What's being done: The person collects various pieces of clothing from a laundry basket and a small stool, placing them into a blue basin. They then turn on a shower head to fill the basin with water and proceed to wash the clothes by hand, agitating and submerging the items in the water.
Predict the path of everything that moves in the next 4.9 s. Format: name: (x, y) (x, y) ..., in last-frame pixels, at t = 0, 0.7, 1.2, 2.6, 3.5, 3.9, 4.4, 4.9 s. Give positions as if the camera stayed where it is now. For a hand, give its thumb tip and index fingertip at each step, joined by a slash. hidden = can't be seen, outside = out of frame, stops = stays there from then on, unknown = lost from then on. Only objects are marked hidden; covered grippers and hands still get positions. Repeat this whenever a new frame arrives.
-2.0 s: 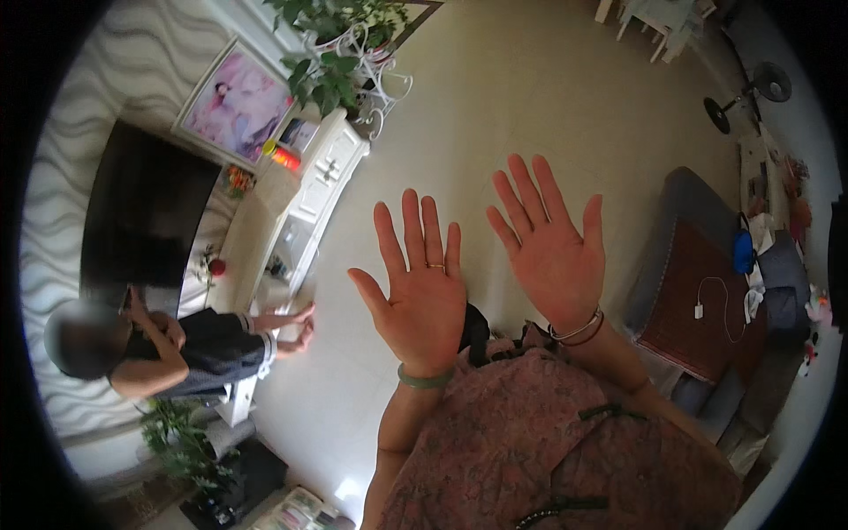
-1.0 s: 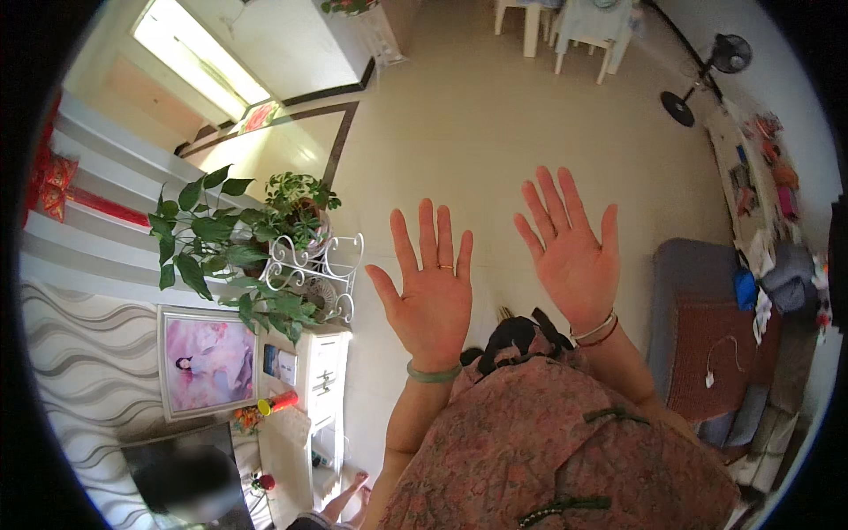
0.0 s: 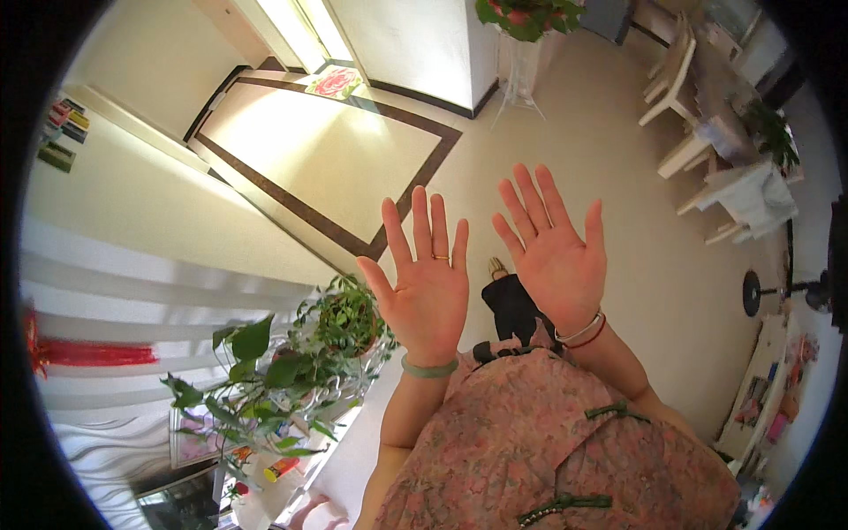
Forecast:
left hand: (356, 258)/(387, 199) (287, 101)/(297, 78) (245, 64)/(253, 50) unknown

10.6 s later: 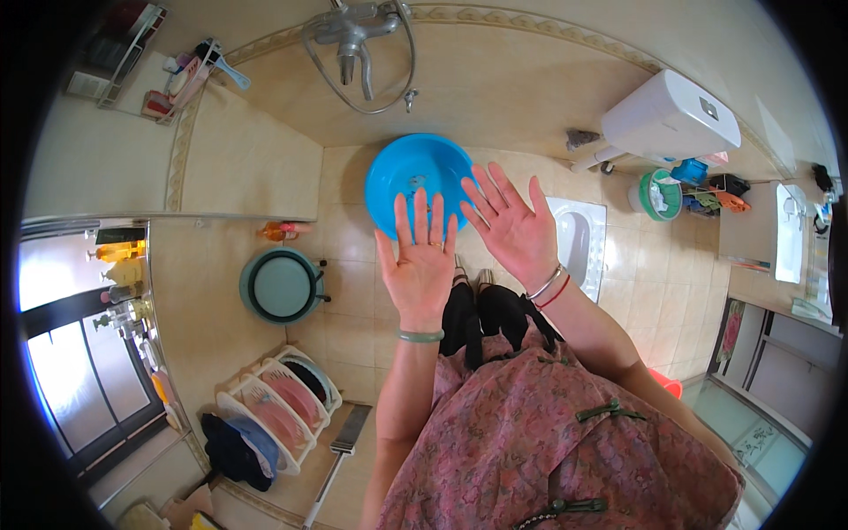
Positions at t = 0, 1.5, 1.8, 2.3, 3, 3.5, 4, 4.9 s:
left hand: (376, 232)/(398, 196) (366, 167)/(382, 151) (377, 151)/(392, 137) unknown
right hand: (536, 178)/(489, 164) (451, 141)/(429, 135) (440, 123)/(430, 116) (405, 103)/(412, 90) (419, 91)/(416, 84) (430, 95)/(427, 83) (455, 160)/(441, 157) (460, 180)/(447, 176)

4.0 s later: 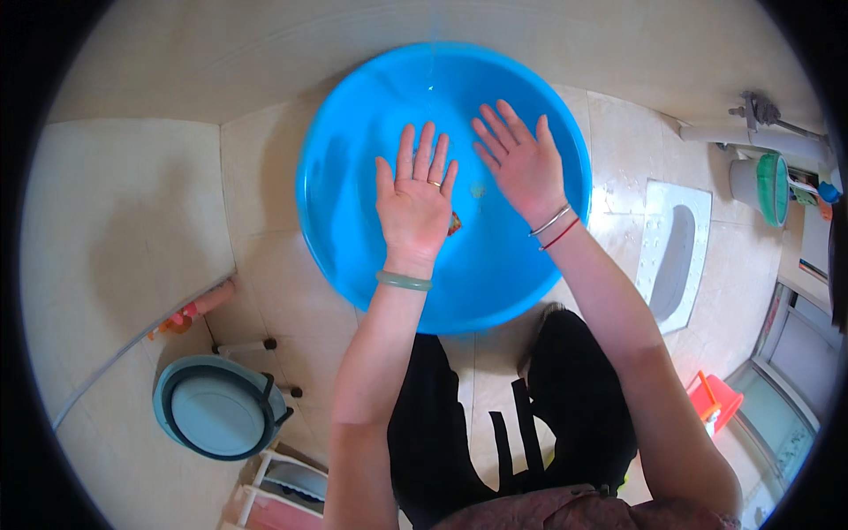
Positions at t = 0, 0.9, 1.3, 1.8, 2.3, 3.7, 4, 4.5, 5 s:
left hand: (378, 156)/(412, 124) (387, 242)/(444, 180) (429, 309)/(520, 212) unknown
right hand: (548, 113)/(497, 100) (648, 208)/(578, 177) (714, 279)/(657, 226) (751, 340)/(730, 284) (737, 440)/(741, 410) (697, 466)/(693, 454) (697, 436)/(684, 444) (685, 424)/(680, 429) (700, 444)/(697, 432)

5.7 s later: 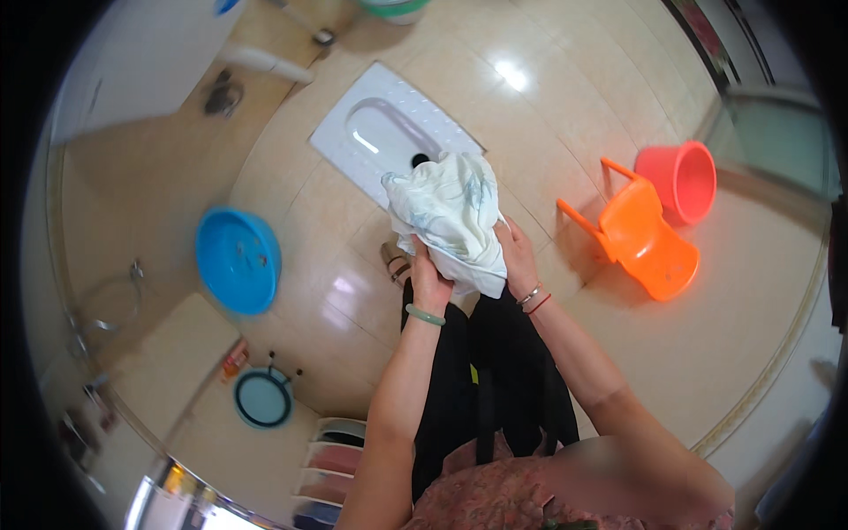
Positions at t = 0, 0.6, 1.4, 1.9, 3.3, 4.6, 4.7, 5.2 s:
white and pale blue patterned garment: (448, 219) (286, 279) (273, 260) (260, 256) stops
bundle of beige, black and white clothes: (528, 357) (528, 357) (528, 357) (528, 357) (528, 357) (523, 338) (524, 337) (519, 350)
left hand: (414, 234)/(434, 224) (243, 319)/(250, 296) (238, 310)/(242, 299) (245, 322)/(242, 307) (543, 374)/(540, 368) (539, 345)/(543, 348) (539, 343)/(543, 346) (524, 353)/(527, 349)
right hand: (497, 223)/(486, 216) (242, 276)/(250, 269) (221, 248)/(228, 247) (220, 258)/(233, 265) (502, 381)/(512, 370) (507, 354)/(505, 347) (507, 354)/(506, 346) (508, 361)/(507, 349)

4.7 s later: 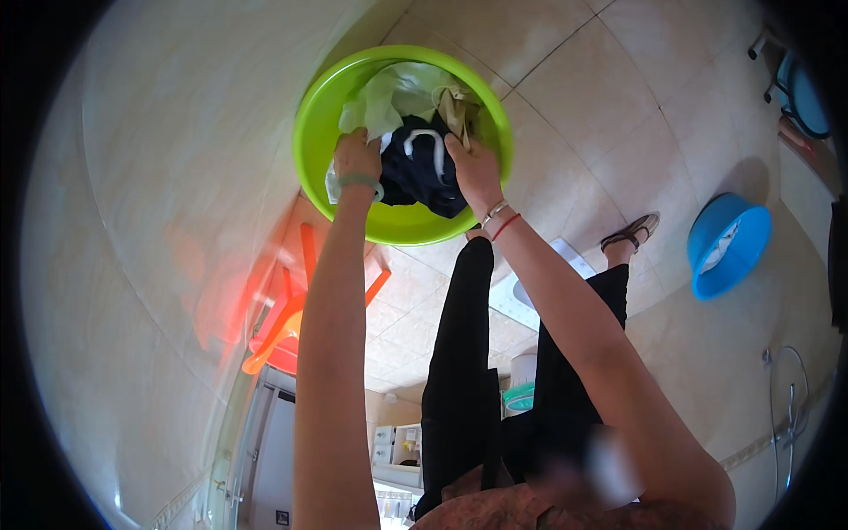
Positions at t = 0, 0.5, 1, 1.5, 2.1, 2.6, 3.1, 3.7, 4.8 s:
bundle of beige, black and white clothes: (412, 138) (423, 144) (429, 166) (433, 239) (620, 356) (706, 362) (745, 345) (747, 290) (766, 291)
left hand: (378, 137)/(364, 121) (424, 197)/(413, 178) (363, 191)/(387, 182) (360, 242)/(390, 213) (500, 323)/(516, 287) (696, 316)/(684, 296) (763, 315)/(752, 310) (749, 274)/(740, 276) (770, 289)/(760, 281)
right hand: (449, 134)/(452, 140) (450, 147)/(452, 155) (437, 220)/(429, 194) (463, 269)/(500, 187) (735, 247)/(698, 211) (741, 338)/(734, 311) (754, 348)/(753, 329) (743, 318)/(737, 304) (741, 330)/(741, 307)

